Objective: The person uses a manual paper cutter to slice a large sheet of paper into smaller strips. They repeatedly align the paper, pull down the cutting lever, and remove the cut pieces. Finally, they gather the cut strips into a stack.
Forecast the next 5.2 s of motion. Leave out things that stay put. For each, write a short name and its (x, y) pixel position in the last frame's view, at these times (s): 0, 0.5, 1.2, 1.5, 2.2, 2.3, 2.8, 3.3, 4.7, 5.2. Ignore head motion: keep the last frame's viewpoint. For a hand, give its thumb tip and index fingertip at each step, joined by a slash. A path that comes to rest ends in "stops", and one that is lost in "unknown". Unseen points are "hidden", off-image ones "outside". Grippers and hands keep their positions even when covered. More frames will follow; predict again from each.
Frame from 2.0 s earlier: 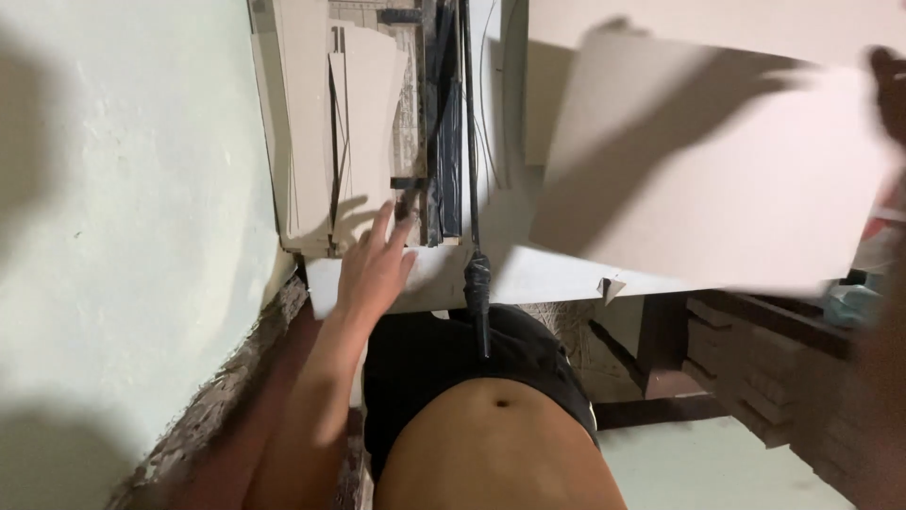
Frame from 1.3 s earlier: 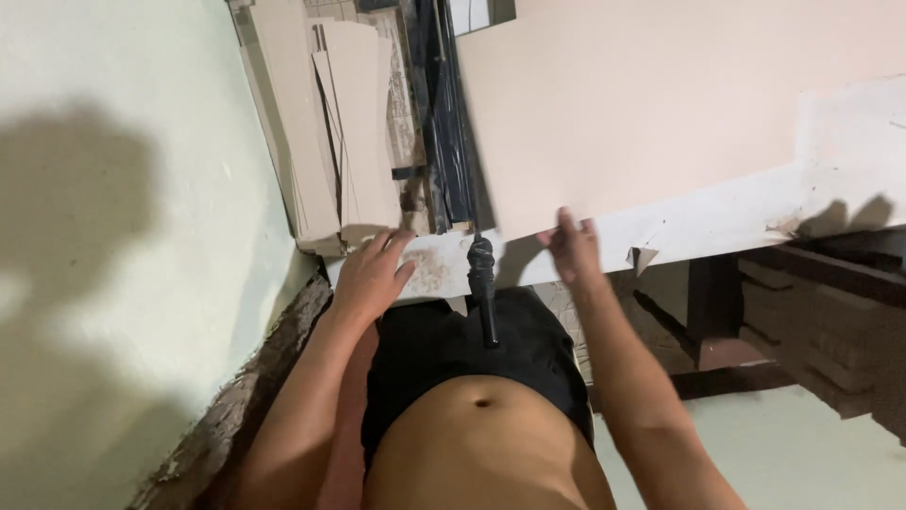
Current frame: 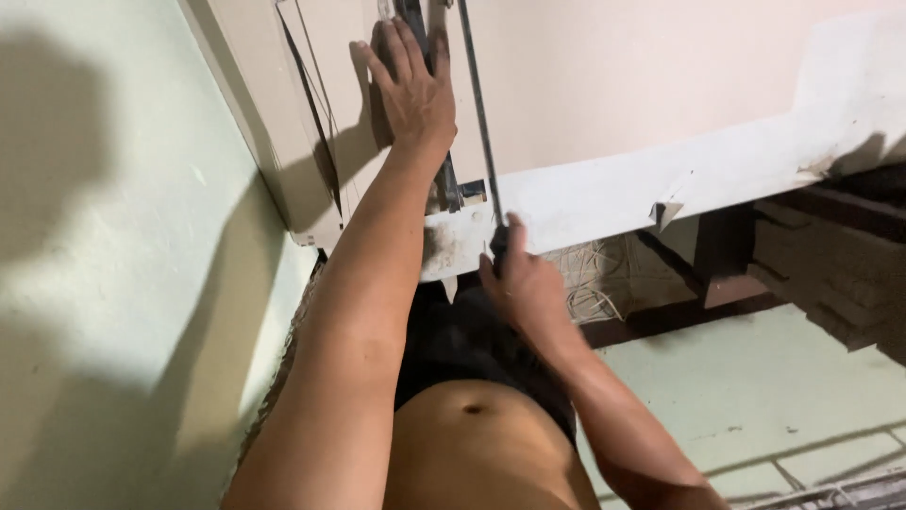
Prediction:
large beige paper sheet: (609, 57) (636, 50) (653, 16) (642, 12) (597, 32) (597, 38) (632, 29) (624, 27) (623, 24) (595, 50)
black-handled cutter lever: (501, 244) (494, 214) (512, 246) (512, 246) (512, 246) (512, 246) (504, 237) (511, 248) stops
beige paper strip: hidden (453, 78) (359, 101) (357, 97) hidden hidden hidden hidden hidden hidden
beige paper strip: hidden hidden hidden hidden hidden hidden (460, 63) (365, 123) (353, 89) hidden
beige paper strip: hidden hidden hidden hidden hidden hidden hidden hidden (451, 74) (366, 101)
left hand: (424, 115)/(441, 24) (428, 125)/(442, 25) (398, 189)/(407, 181) (427, 183)/(436, 169) (453, 146)/(445, 41) (429, 138)/(444, 37) (447, 143)/(457, 53) (401, 211)/(401, 225) (433, 115)/(455, 104) (410, 171)/(438, 133)
right hand: (478, 257)/(514, 210) (480, 234)/(497, 209) (610, 136)/(612, 146) (592, 106)/(584, 120) (550, 156)/(548, 174) (542, 170)/(533, 186) (488, 255)/(510, 218) (600, 146)/(600, 159) (547, 245)/(548, 222) (552, 178)/(553, 187)

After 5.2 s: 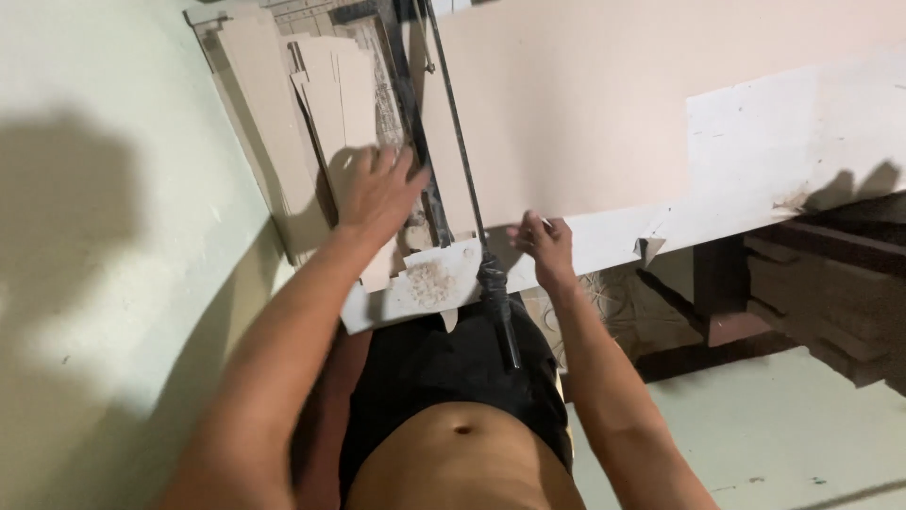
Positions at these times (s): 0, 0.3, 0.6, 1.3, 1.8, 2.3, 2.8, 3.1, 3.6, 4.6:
large beige paper sheet: (555, 102) (537, 91) (536, 89) (564, 78) (539, 95) (527, 87) (547, 87) (547, 87) (524, 97) (540, 93)
beige paper strip: hidden hidden hidden (403, 131) (362, 141) hidden hidden hidden hidden hidden
beige paper strip: hidden hidden hidden hidden hidden hidden (441, 110) (382, 158) (360, 149) hidden
left hand: (399, 208)/(424, 175) (448, 187)/(428, 115) (439, 187)/(426, 103) (434, 235)/(428, 242) (444, 180)/(434, 123) (431, 181)/(431, 97) (446, 157)/(440, 146) (420, 236)/(418, 243) (454, 184)/(432, 125) (470, 178)/(463, 179)
right hand: (530, 213)/(533, 222) (515, 196)/(511, 219) (465, 297)/(493, 245) (563, 184)/(563, 195) (529, 204)/(529, 210) (484, 280)/(513, 225) (489, 312)/(527, 246) (556, 192)/(564, 202) (521, 198)/(521, 205) (542, 242)/(532, 238)

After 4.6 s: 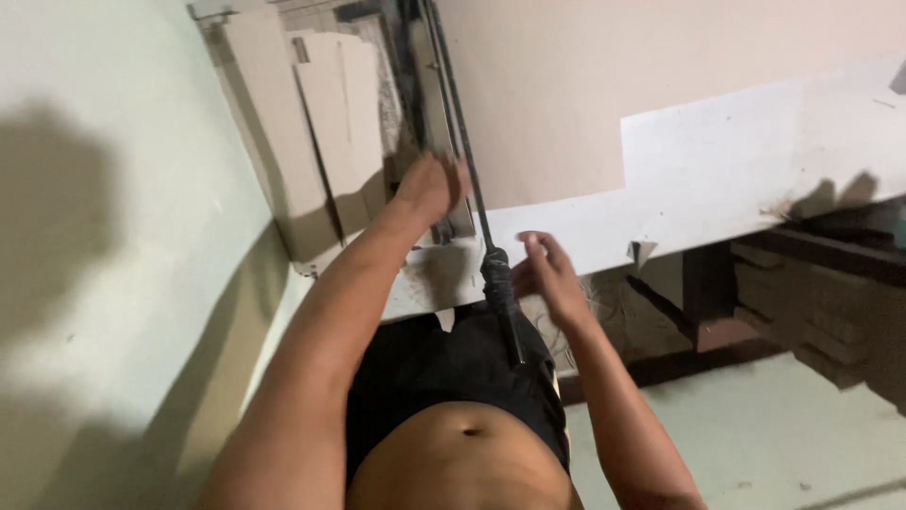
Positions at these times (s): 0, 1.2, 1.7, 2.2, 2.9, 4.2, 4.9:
large beige paper sheet: (535, 92) (508, 99) (507, 94) (523, 85) (500, 109) (515, 108) (490, 115)
black-handled cutter lever: (495, 269) (495, 269) (476, 257) (498, 271) stops
beige paper strip: hidden hidden (432, 113) (432, 136) (365, 137) hidden hidden
beige paper strip: hidden hidden hidden hidden hidden (442, 134) (363, 139)
left hand: (465, 177)/(458, 179) (456, 173)/(433, 91) (439, 179)/(424, 102) (456, 210)/(454, 222) (458, 183)/(436, 106) (466, 218)/(460, 229) (460, 182)/(443, 127)
right hand: (536, 237)/(526, 235) (524, 191)/(516, 205) (479, 285)/(493, 240) (532, 219)/(535, 221) (524, 203)/(518, 213) (525, 243)/(534, 220) (546, 196)/(551, 163)

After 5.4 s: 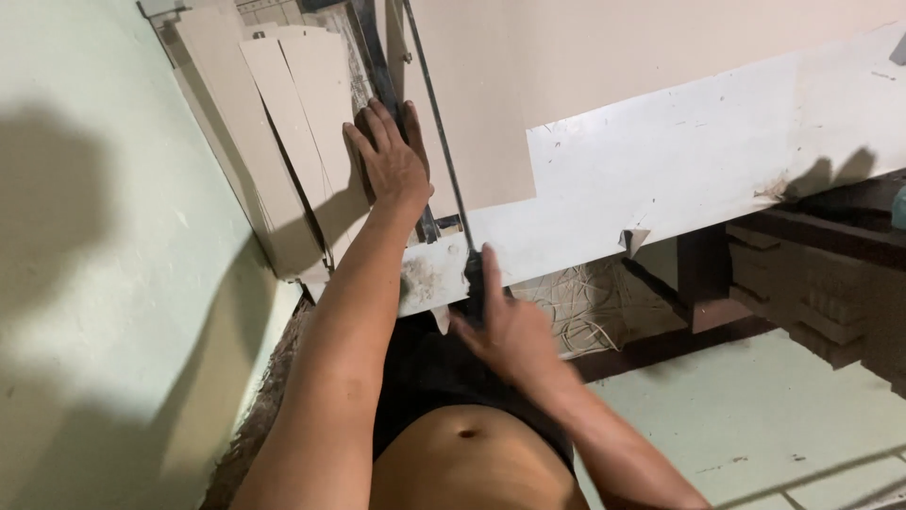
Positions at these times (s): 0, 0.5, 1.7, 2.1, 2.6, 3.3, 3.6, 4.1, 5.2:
large beige paper sheet: (467, 99) (469, 90) (443, 104) (452, 107) (459, 95) (466, 115) (437, 123) (437, 116) (451, 120)
beige paper strip: hidden hidden hidden (418, 118) (418, 110) (329, 155) (320, 140) hidden hidden
left hand: (427, 190)/(404, 109) (419, 147)/(417, 146) (409, 189)/(396, 171) (426, 183)/(406, 100) (442, 166)/(438, 135) (381, 234)/(395, 217) (419, 194)/(417, 165) (406, 183)/(403, 98) (435, 229)/(427, 240)
right hand: (451, 312)/(496, 236) (480, 301)/(498, 242) (492, 215)/(514, 174) (459, 274)/(477, 233) (478, 292)/(502, 237) (504, 205)/(509, 178) (479, 211)/(477, 178) (481, 194)/(481, 168) (479, 191)/(495, 186)

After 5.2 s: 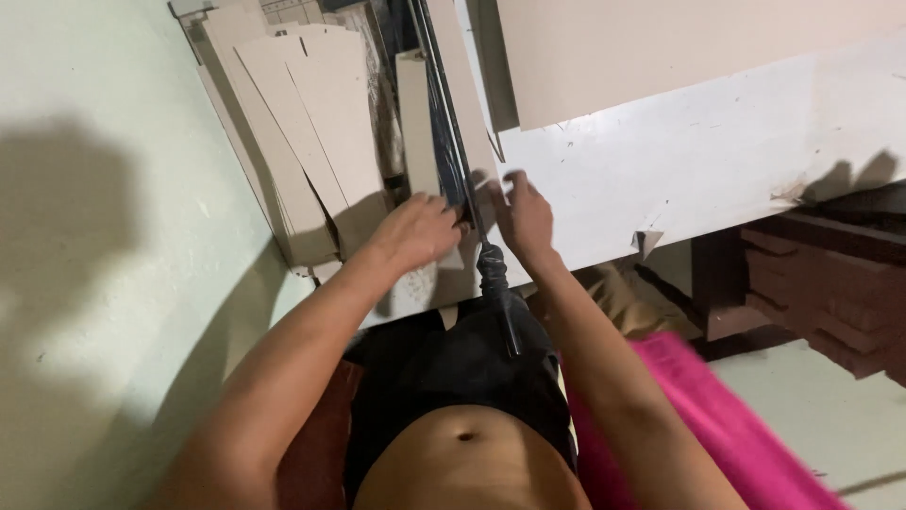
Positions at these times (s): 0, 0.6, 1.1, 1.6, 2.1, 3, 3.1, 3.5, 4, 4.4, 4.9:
large beige paper sheet: (464, 120) (448, 131) (435, 109) (437, 111) (438, 110) (444, 103) (439, 105) (439, 174) (390, 249) (269, 152) (277, 143)
black-handled cutter lever: (491, 265) (491, 265) (491, 265) (491, 265) (483, 249) (495, 269) stops
beige paper strip: (420, 142) (360, 140) (355, 135) hidden hidden hidden hidden hidden hidden hidden hidden
left hand: (447, 227)/(439, 238) (413, 204)/(420, 194) (427, 163)/(423, 121) (432, 162)/(415, 111) (440, 184)/(422, 105) (460, 168)/(464, 130) (461, 184)/(476, 154) (453, 241)/(455, 240) (436, 293)/(433, 294) (298, 168)/(292, 156) (370, 233)/(313, 202)
right hand: (491, 191)/(507, 186) (478, 205)/(485, 200) (472, 174)/(469, 142) (480, 182)/(471, 156) (476, 265)/(496, 238) (536, 231)/(568, 178) (531, 231)/(564, 173) stops

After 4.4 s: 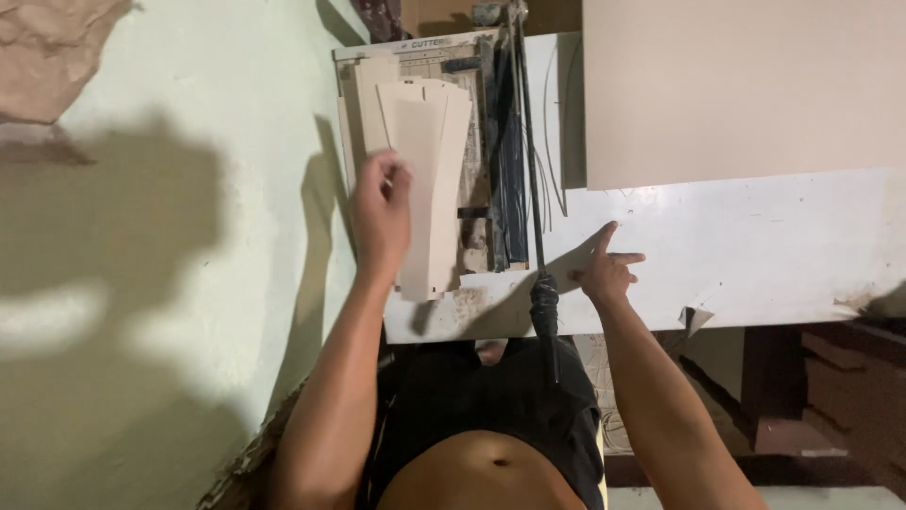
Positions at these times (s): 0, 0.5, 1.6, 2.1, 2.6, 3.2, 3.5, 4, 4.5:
thin paper trimmings: (549, 173) (549, 173) (554, 193) (621, 333) (683, 459) hidden hidden hidden hidden
dark red door: hidden hidden (310, 502) (310, 502) (310, 502) (310, 502) (310, 502) outside outside
left hand: (407, 167)/(404, 159) (441, 241)/(402, 205) (438, 409)/(416, 384) (422, 397)/(409, 377) (440, 418)/(423, 398) (510, 463)/(491, 437) (441, 482)/(421, 465) (206, 420)/(181, 406) (231, 365)/(232, 352)
right hand: (574, 276)/(614, 226) (574, 276)/(615, 227) (579, 245)/(580, 233) (644, 395)/(646, 395) (697, 500)/(697, 494) (766, 403)/(771, 390) (734, 403)/(737, 382) (642, 378)/(647, 354) (627, 371)/(636, 346)

